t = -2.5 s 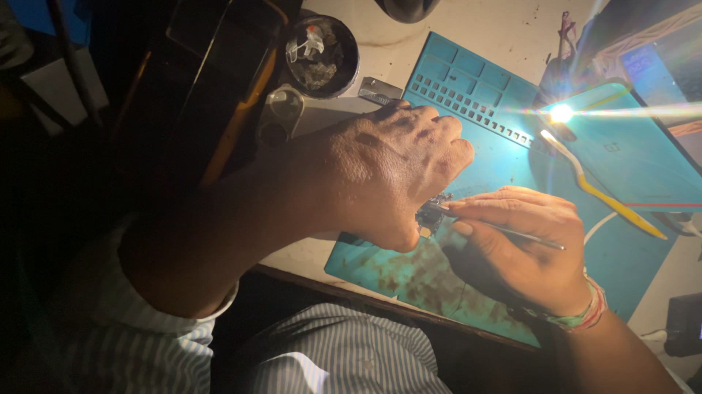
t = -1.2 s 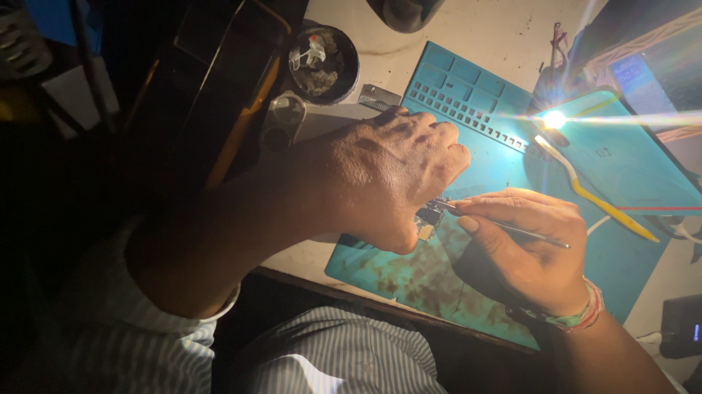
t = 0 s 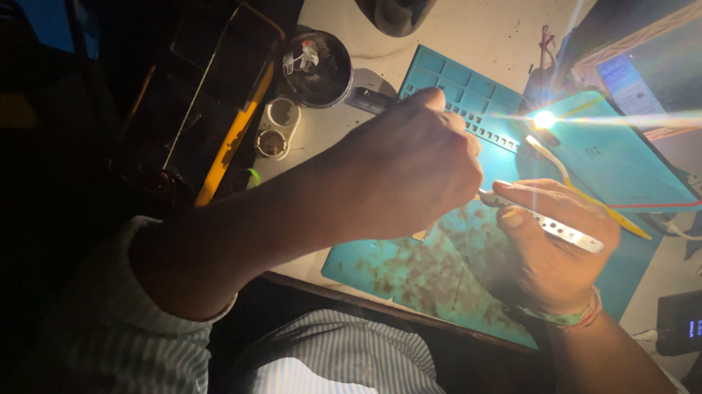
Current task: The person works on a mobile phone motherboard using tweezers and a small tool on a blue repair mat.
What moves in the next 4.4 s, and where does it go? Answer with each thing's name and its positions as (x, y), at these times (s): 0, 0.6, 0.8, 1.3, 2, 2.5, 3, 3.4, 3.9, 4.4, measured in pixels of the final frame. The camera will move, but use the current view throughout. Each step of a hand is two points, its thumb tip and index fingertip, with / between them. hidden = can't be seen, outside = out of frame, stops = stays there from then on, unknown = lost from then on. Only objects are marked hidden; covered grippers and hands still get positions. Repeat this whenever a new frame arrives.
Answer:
metal tweezers: (542, 221) (565, 201) (580, 197) (626, 185) (500, 210) (492, 206) (494, 206) (494, 205) (494, 207) (502, 210)
phone motherboard: hidden hidden (421, 213) (421, 213) (411, 190) stops
left hand: (438, 185)/(417, 186) (498, 257)/(460, 230) (464, 295)/(436, 270) (446, 297)/(428, 268) (423, 267)/(419, 212) (422, 272)/(416, 212) (422, 271)/(418, 212) (423, 272)/(418, 212) (423, 272)/(416, 213) (423, 274)/(415, 221)
right hand: (510, 208)/(510, 186) (535, 201)/(512, 210) (525, 204)/(505, 209) (588, 184)/(547, 188) (473, 197)/(465, 179) (463, 196)/(460, 181) (466, 195)/(462, 180) (466, 197)/(462, 181) (465, 196)/(462, 180) (474, 198)/(469, 187)

